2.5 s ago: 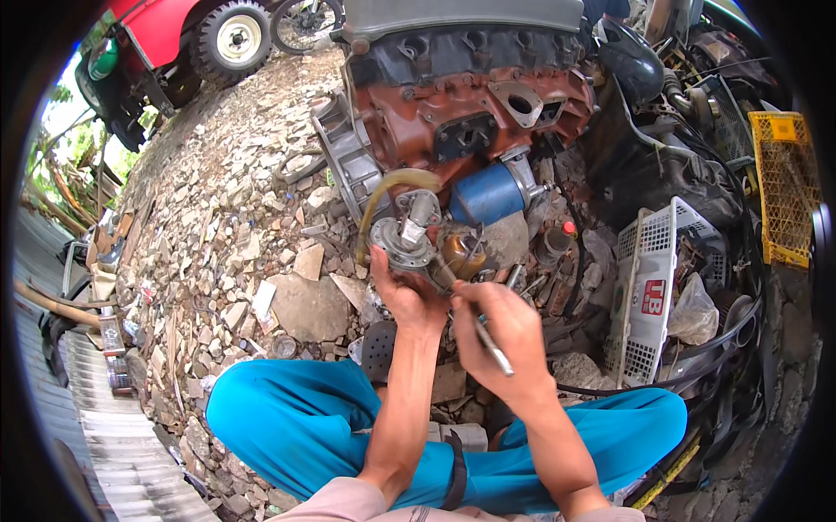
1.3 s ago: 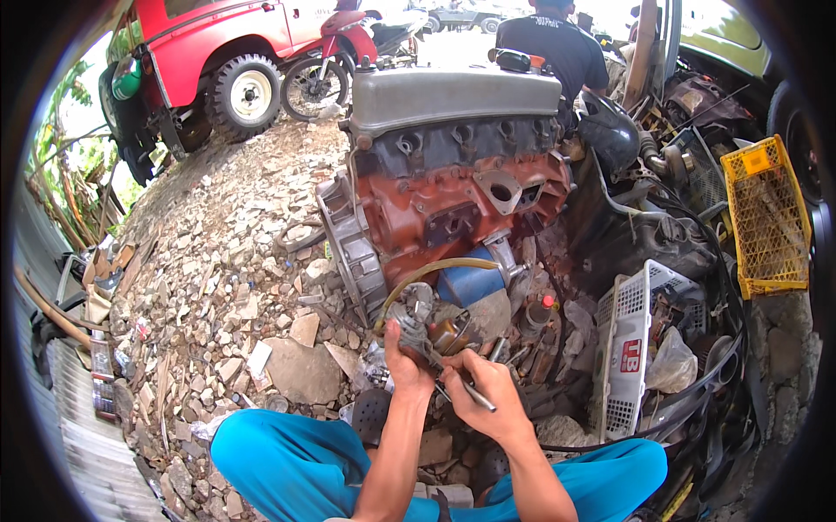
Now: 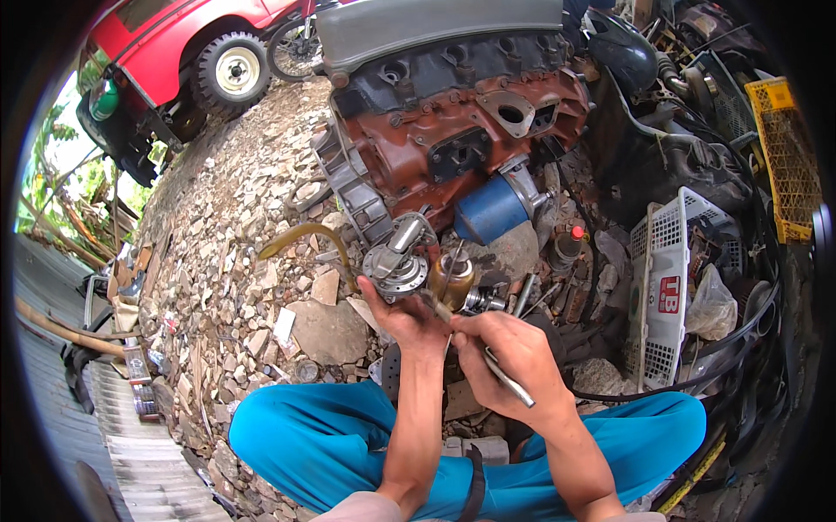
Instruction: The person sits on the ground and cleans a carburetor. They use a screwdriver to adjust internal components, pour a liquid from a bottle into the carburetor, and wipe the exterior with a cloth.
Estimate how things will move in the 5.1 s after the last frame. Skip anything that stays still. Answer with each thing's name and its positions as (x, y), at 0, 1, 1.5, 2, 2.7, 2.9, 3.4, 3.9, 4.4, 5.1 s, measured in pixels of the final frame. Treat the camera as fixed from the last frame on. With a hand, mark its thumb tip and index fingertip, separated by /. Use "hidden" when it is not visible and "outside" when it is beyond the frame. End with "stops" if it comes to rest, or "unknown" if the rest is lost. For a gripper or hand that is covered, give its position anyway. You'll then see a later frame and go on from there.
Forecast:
metal carburetor with amber bowl and yellow hose: (411, 270) (413, 303) (416, 306) (436, 308) (434, 296) (434, 296) (423, 295) (416, 296) (405, 284) (397, 282)
thin silver-handled brush tool: (486, 356) (582, 308) (537, 342) (587, 321) (553, 325) (549, 320) (584, 300) (523, 328) (532, 337) (463, 379)
left hand: (355, 279)/(394, 243) (358, 289)/(429, 252) (360, 286)/(446, 250) (383, 282)/(472, 245) (385, 275)/(461, 243) (384, 276)/(461, 243) (375, 282)/(451, 242) (407, 299)/(437, 240) (373, 288)/(428, 239) (348, 292)/(385, 252)
right hand: (464, 343)/(463, 332) (565, 297)/(566, 284) (501, 350)/(493, 332) (565, 332)/(557, 319) (527, 329)/(518, 313) (532, 326)/(522, 308) (555, 308)/(550, 290) (507, 329)/(498, 318) (509, 332)/(507, 316) (453, 362)/(452, 353)

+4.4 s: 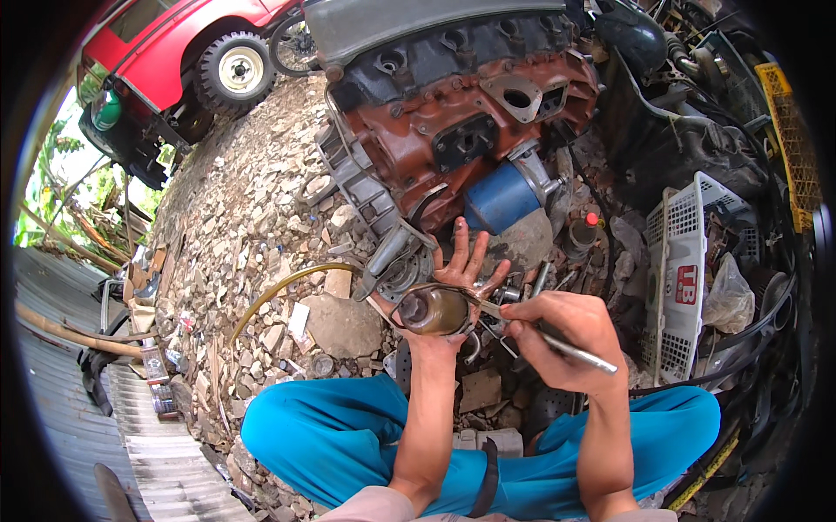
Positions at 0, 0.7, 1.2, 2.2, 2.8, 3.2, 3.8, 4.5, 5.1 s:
metal carburetor with amber bowl and yellow hose: (411, 279) (406, 275) (407, 274) (443, 279) (450, 290) (474, 291) (492, 297) (466, 294) (462, 289)
thin silver-handled brush tool: (542, 334) (471, 377) (517, 356) hidden hidden hidden hidden hidden hidden
dark grey cloth rag: (562, 338) (562, 338) (562, 338) (588, 330) (576, 269) (531, 281) (563, 311) (547, 318) (534, 311)
left hand: (378, 284)/(434, 231) (357, 287)/(393, 245) (358, 285)/(395, 243) (398, 265)/(457, 243) (392, 264)/(469, 236) (413, 259)/(476, 244) (444, 259)/(495, 252) (411, 257)/(493, 231) (405, 255)/(491, 236)
right hand: (518, 328)/(515, 312) (462, 359)/(460, 350) (488, 336)/(486, 329) (537, 336)/(553, 319) (607, 266)/(587, 271) (513, 318)/(508, 305) (522, 326)/(525, 294) (532, 333)/(522, 309) (519, 324)/(511, 305)

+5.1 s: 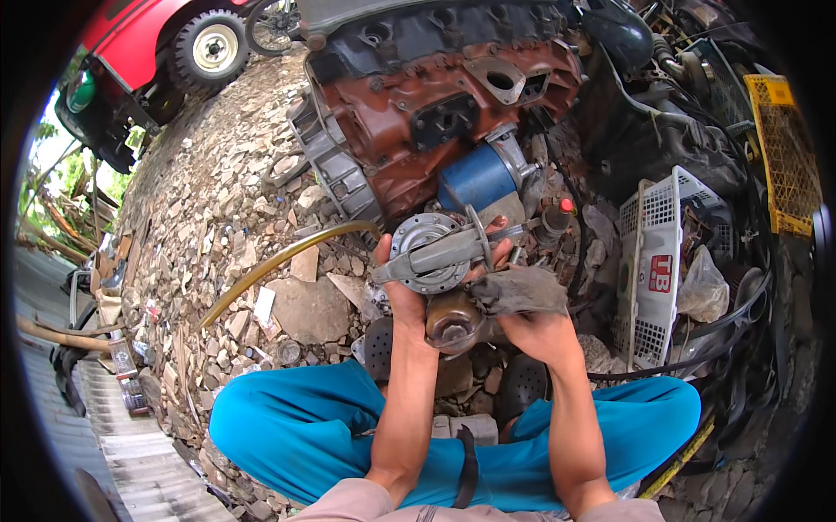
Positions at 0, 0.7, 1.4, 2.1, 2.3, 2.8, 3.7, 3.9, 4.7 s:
metal carburetor with amber bowl and yellow hose: (438, 270) (481, 283) (484, 274) (454, 245) (433, 243) (415, 247) (442, 273) (450, 277) (458, 250)
dark grey cloth rag: (519, 292) (531, 293) (527, 299) (464, 295) (454, 305) (478, 329) (546, 294) (536, 290) (462, 301)
left hand: (379, 233)/(470, 215) (424, 235)/(485, 236) (450, 237)/(483, 229) (409, 239)/(443, 229) (388, 241)/(416, 226) (379, 235)/(401, 224) (381, 246)/(472, 224) (388, 240)/(481, 221) (417, 229)/(442, 220)
right hand: (496, 307)/(488, 287) (500, 321)/(501, 265) (536, 286)/(523, 289) (469, 347)/(469, 335) (460, 372)/(449, 361) (524, 391)/(531, 386) (568, 282)/(557, 272) (542, 303)/(528, 287) (451, 372)/(446, 352)

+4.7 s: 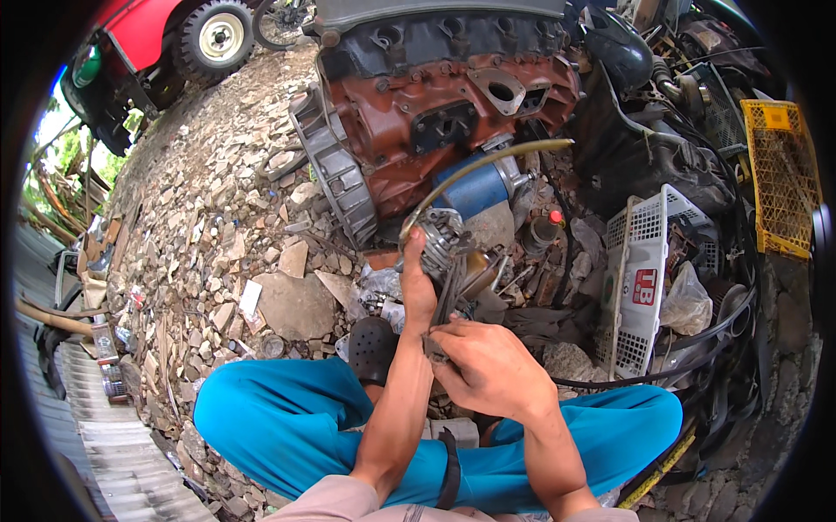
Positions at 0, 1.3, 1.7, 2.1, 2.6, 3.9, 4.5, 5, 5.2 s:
metal carburetor with amber bowl and yellow hose: (449, 251) (436, 245) (418, 257) (453, 265) (469, 266) (457, 272) (427, 258) (454, 260) (455, 262)
dark grey cloth rag: (451, 300) (468, 260) (509, 247) (565, 259) (560, 321) (560, 321) (535, 314) (502, 301) (502, 301)
left hand: (410, 228)/(435, 221) (395, 222)/(425, 222) (378, 218)/(408, 215) (416, 221)/(439, 222) (415, 226)/(459, 220) (412, 235)/(454, 254) (368, 237)/(411, 245) (403, 236)/(437, 243) (401, 237)/(434, 243)
right hand: (439, 368)/(434, 348) (448, 308)/(447, 291) (553, 255)/(527, 244) (634, 247)/(606, 233) (518, 247)/(502, 244) (508, 258)/(489, 260) (619, 272)/(622, 271) (525, 237)/(558, 229) (531, 234)/(561, 220)

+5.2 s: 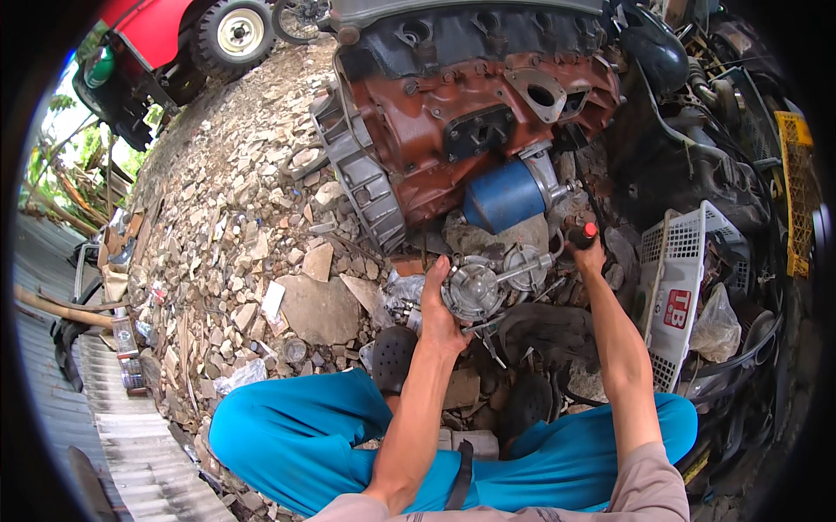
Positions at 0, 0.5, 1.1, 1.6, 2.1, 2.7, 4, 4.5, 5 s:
metal carburetor with amber bowl and yellow hose: (489, 282) (481, 269) (513, 306) (524, 325) (527, 326) (527, 324) (511, 306) (519, 314) (520, 318)
plastic bottle with red cap: (581, 236) (631, 192) (529, 379) (578, 366) (578, 366) (565, 357) (581, 368) (603, 357) (623, 301)
left hand: (432, 254)/(467, 260) (420, 244)/(472, 250) (448, 266)/(511, 272) (481, 272)/(525, 284) (485, 274)/(539, 283) (503, 273)/(539, 280) (457, 260)/(516, 279) (464, 264)/(521, 281) (458, 265)/(515, 286)
right hand: (565, 242)/(595, 229) (635, 172)/(649, 172) (589, 342)/(600, 275) (618, 337)/(604, 283) (620, 338)/(607, 286) (611, 326)/(586, 273) (624, 304)/(601, 277) (630, 311)/(610, 277) (600, 296)/(612, 236)

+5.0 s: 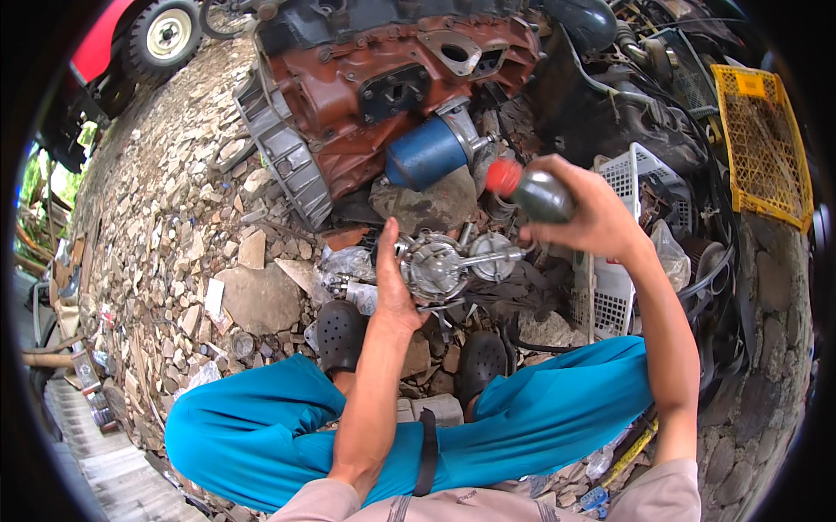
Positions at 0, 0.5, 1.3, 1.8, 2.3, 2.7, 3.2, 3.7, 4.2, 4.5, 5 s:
metal carburetor with amber bowl and yellow hose: (452, 265) (403, 249) (372, 250) (384, 239) (405, 227) (421, 231) (396, 224) (387, 228) (421, 237) (419, 235) (427, 239)
thin silver-handled brush tool: hidden hidden hidden (407, 302) (549, 230) (496, 270) (584, 199) (607, 197) (517, 226) (572, 203) (528, 223)
plastic bottle with red cap: (538, 193) (526, 173) (507, 192) stops
left hand: (381, 219)/(444, 235) (327, 219)/(390, 233) (308, 228)/(369, 229) (302, 221)/(369, 224) (328, 208)/(392, 214) (362, 208)/(410, 214) (332, 207)/(380, 210) (324, 209)/(382, 211) (357, 201)/(411, 218) (358, 200)/(409, 218) (368, 204)/(420, 221)
right hand: (531, 230)/(534, 171) (514, 167)/(536, 149) (470, 260)/(470, 252) (412, 311)/(406, 305) (509, 227)/(515, 220) (478, 263)/(471, 249) (591, 180)/(571, 182) (598, 171)/(574, 165) (487, 225)/(487, 200) (543, 192)/(548, 190) (502, 226)/(498, 207)

